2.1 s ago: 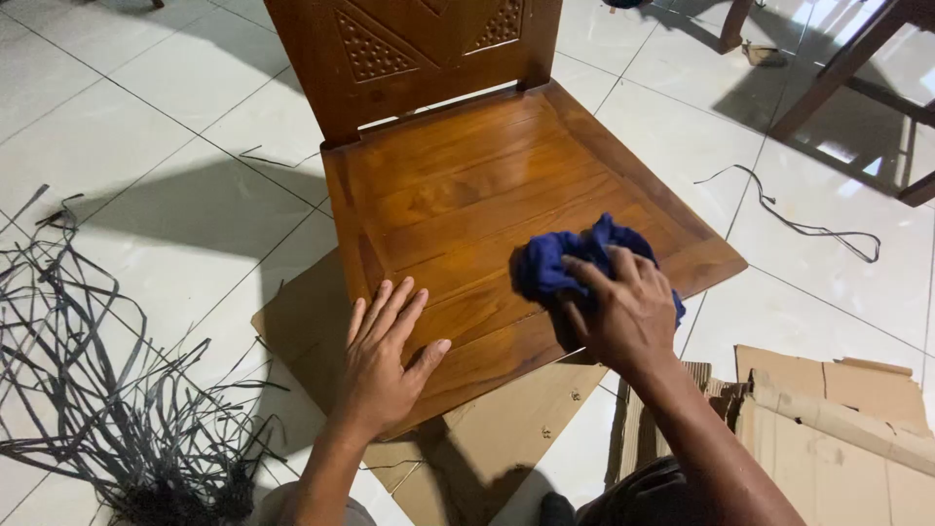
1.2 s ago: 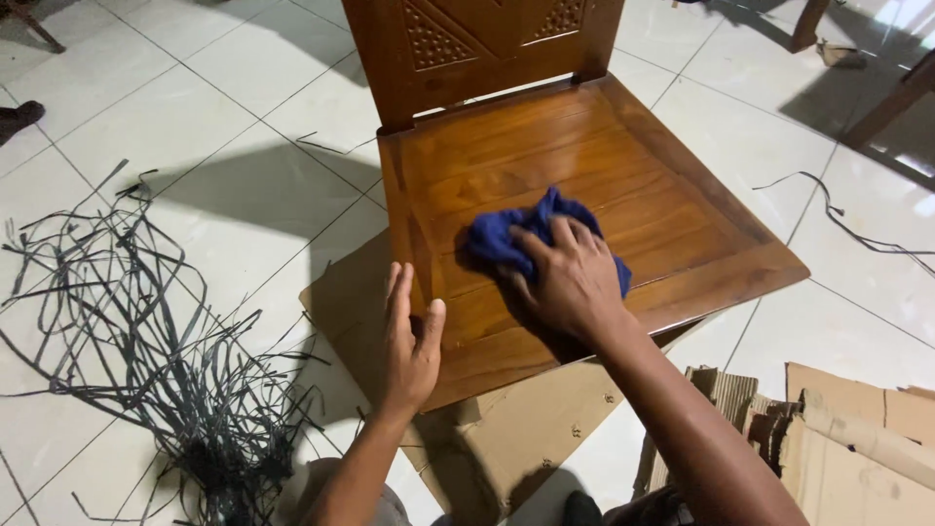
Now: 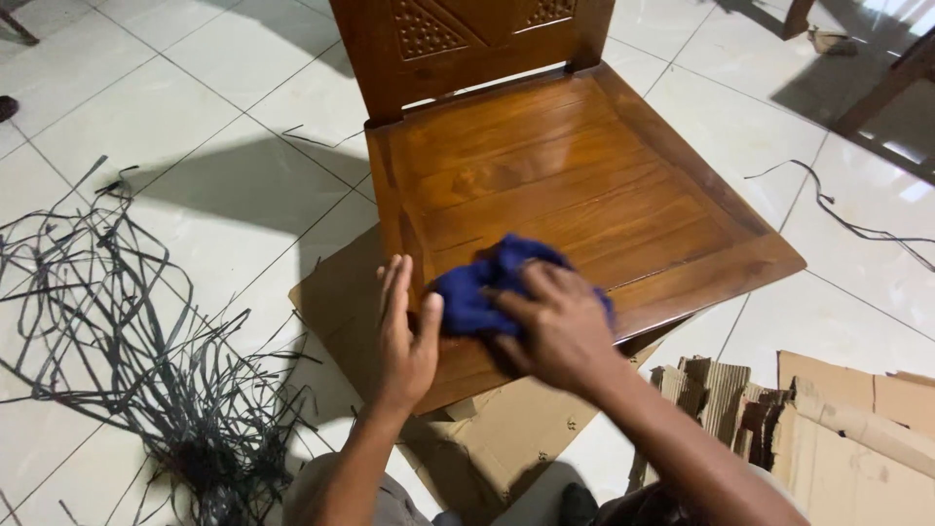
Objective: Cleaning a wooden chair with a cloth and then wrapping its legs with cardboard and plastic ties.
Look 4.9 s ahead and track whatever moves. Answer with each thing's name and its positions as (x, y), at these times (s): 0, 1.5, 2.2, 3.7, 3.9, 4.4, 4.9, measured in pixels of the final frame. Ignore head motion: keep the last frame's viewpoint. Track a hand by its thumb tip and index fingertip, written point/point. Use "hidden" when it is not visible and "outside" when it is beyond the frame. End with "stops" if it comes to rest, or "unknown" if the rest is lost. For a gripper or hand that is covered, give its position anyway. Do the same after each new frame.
blue cloth: (511, 289) (641, 243) (698, 211) (563, 121) (545, 95) (443, 139) (604, 110)
carved wooden chair: (544, 202) (553, 206) (550, 201) (532, 182) (533, 179) (541, 171) (540, 195)
left hand: (435, 296)/(409, 255) (518, 356)/(504, 298) (518, 354)/(509, 298) (458, 189)/(442, 165) (472, 189)/(459, 171) (468, 188)/(440, 143) (482, 214)/(464, 172)
right hand: (503, 337)/(495, 300) (620, 270)/(625, 228) (684, 237)/(690, 202) (567, 154)/(563, 125) (537, 128)/(533, 96) (444, 171)/(439, 143) (593, 145)/(593, 115)

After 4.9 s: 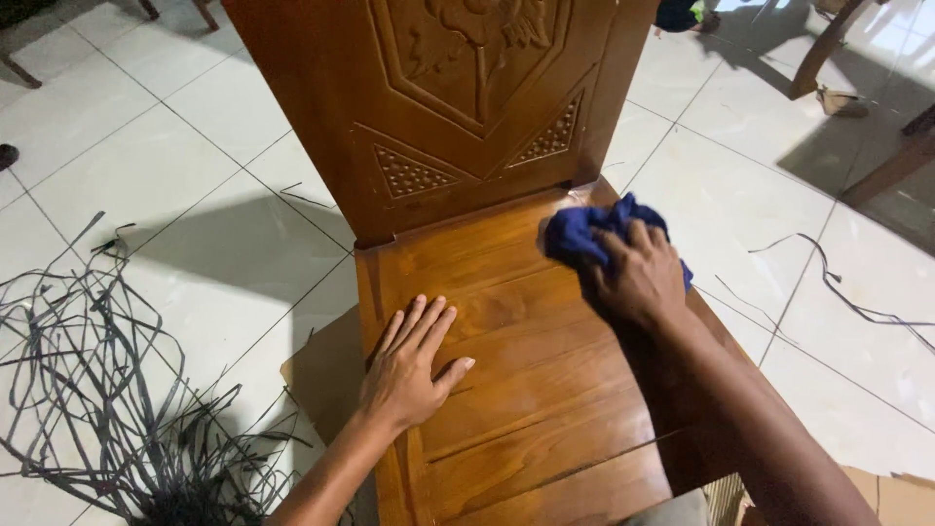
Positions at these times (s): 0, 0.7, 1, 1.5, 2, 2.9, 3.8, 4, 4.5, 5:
blue cloth: (606, 237) (528, 257) (545, 224) (573, 142) (545, 102) (407, 152) outside outside outside outside
carved wooden chair: (533, 343) (521, 341) (534, 332) (540, 312) (541, 305) (547, 303) (539, 288) stops
left hand: (470, 363)/(453, 310) (468, 366)/(450, 309) (478, 359)/(460, 308) (513, 256)/(500, 230) (494, 246)/(478, 227) (473, 242)/(463, 225) (472, 239)/(445, 193) (469, 239)/(443, 193) (478, 239)/(451, 194) (479, 238)/(454, 202)
right hand: (593, 273)/(594, 239) (514, 290)/(509, 254) (535, 252)/(535, 234) (560, 167)/(554, 146) (510, 122)/(520, 114) (396, 178)/(393, 178) outside outside (416, 1)/(457, 2) outside

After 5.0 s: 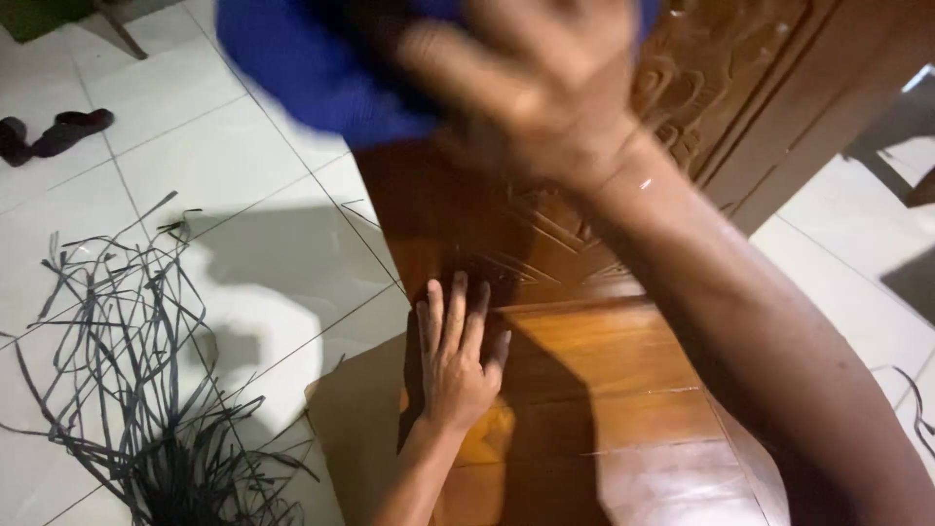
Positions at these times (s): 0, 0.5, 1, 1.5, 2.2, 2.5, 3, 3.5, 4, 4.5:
blue cloth: (380, 58) (609, 287) (603, 318) (455, 402) outside outside outside outside outside outside
carved wooden chair: (562, 424) (576, 429) (587, 435) (586, 467) (580, 486) (583, 482) (578, 484) (583, 471) (608, 510) (583, 511)
left hand: (506, 334)/(486, 289) (504, 319)/(489, 275) (457, 380)/(440, 339) (422, 465)/(406, 416) outside/(443, 461) outside/(446, 463) outside/(450, 475) outside/(463, 470) outside outside
right hand: (402, 59)/(402, 39) (597, 312)/(594, 302) (557, 337)/(580, 290) (427, 434)/(428, 382) outside outside outside outside outside outside

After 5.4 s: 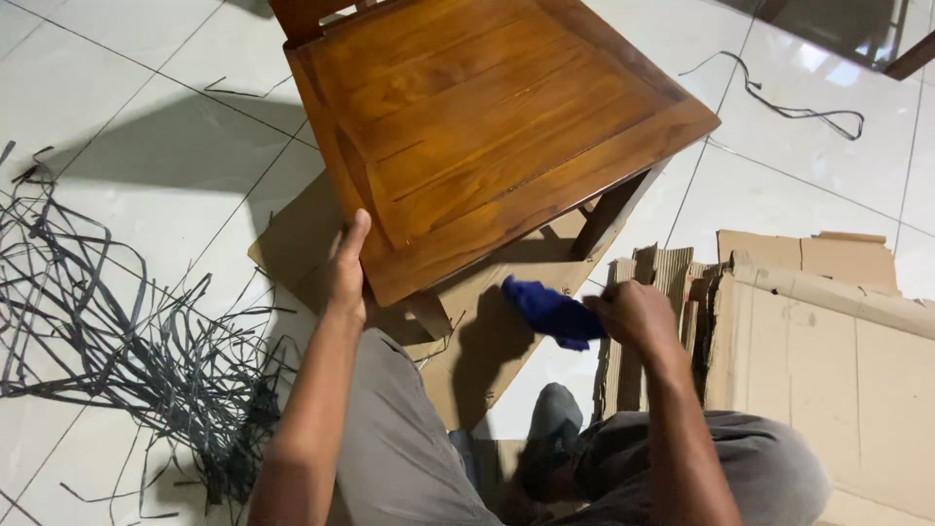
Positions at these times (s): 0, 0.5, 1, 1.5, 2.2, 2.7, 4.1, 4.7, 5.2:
blue cloth: (555, 313) (579, 338) (579, 338) (579, 338) (579, 338) (582, 351) (617, 317) stops
carved wooden chair: (482, 110) (473, 114) (479, 92) (461, 56) (449, 71) (460, 79) stops
wide corrugated cardboard strip: hidden hidden hidden hidden hidden hidden (710, 282) (625, 278) (551, 290)
narrow corrugated cardboard strip: hidden hidden hidden hidden hidden (654, 305) (665, 248) stops
left hand: (375, 186)/(345, 213) (340, 170)/(336, 179) (350, 138)/(366, 146) (399, 117)/(393, 126) (405, 159)/(397, 175) (494, 279)/(492, 290) (550, 310)/(548, 301) (566, 266)/(569, 282) (572, 315)/(538, 276)
right hand: (593, 305)/(604, 323) (571, 272)/(585, 262) (532, 196)/(605, 161) (564, 113)/(609, 74) (584, 237)/(588, 236) (593, 397)/(593, 391) (736, 311)/(744, 301) (665, 275)/(673, 268) (592, 289)/(587, 251)

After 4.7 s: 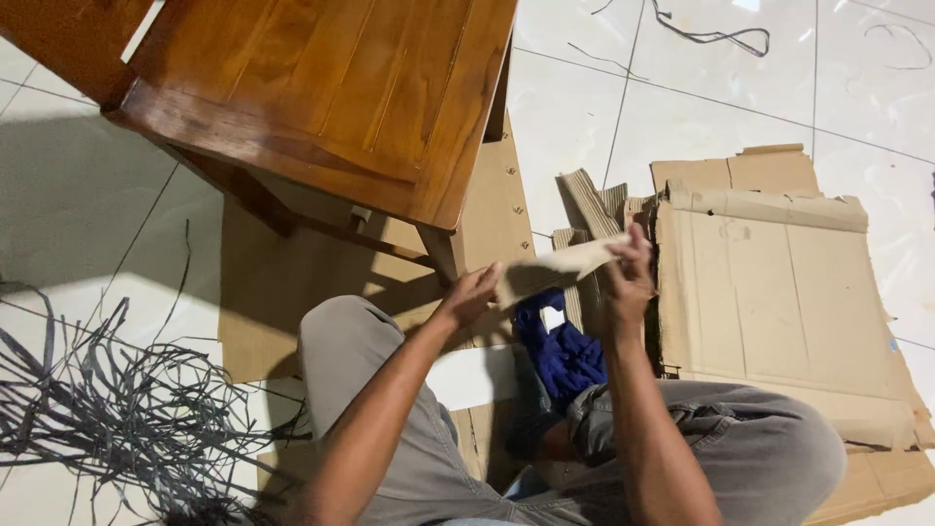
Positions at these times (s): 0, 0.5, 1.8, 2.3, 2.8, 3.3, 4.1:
wide corrugated cardboard strip: (562, 266) (486, 292) (436, 255) (438, 254) (448, 259) (446, 257) (434, 263)
thin black plastic tie: (435, 316) (435, 316) (435, 316) (435, 316) (435, 316) (460, 314) (448, 247)
left hand: (499, 263)/(507, 275) (509, 319)/(474, 274) (445, 277)/(434, 281) (458, 262)/(437, 295) (467, 270)/(447, 288) (468, 268)/(448, 293) (457, 277)/(443, 295)
right hand: (602, 257)/(609, 250) (527, 286)/(517, 246) (459, 252)/(458, 228) (483, 268)/(481, 253) (479, 354)/(451, 331) (468, 354)/(463, 351) (476, 238)/(478, 245)

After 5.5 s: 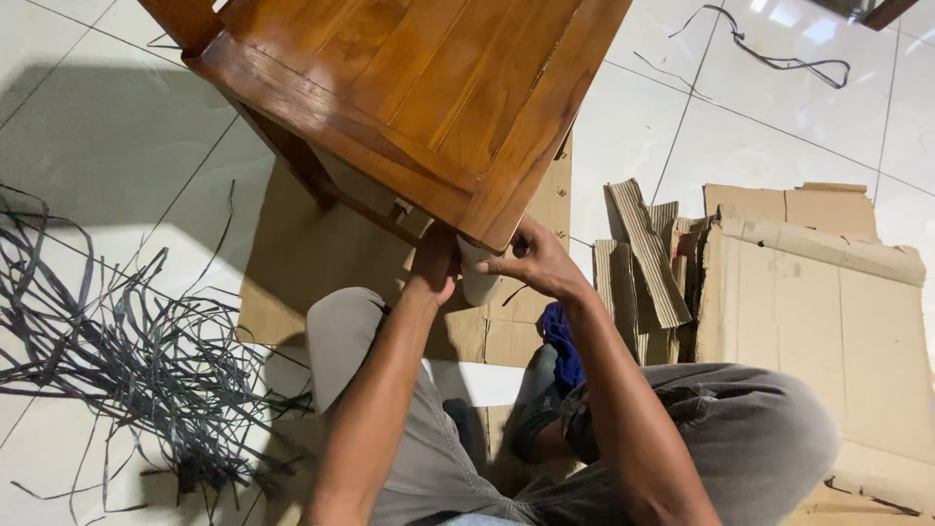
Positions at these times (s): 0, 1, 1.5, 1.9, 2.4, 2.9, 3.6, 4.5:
thin black plastic tie: (511, 285) (476, 257) (489, 258) (497, 259) (496, 263) (501, 264) (488, 280) (479, 277)
left hand: (457, 224)/(466, 215) (438, 261)/(417, 256) (476, 263)/(468, 265) (473, 262)/(469, 262) (478, 266)/(476, 262) (490, 267)/(487, 264) (489, 269)/(486, 266) (478, 273)/(485, 267)
right hand: (470, 269)/(502, 246) (481, 265)/(507, 240) (512, 268)/(515, 246) (525, 232)/(523, 233) (524, 248)/(514, 255) (504, 266)/(501, 270) (490, 286)/(483, 286) (490, 272)/(509, 237)

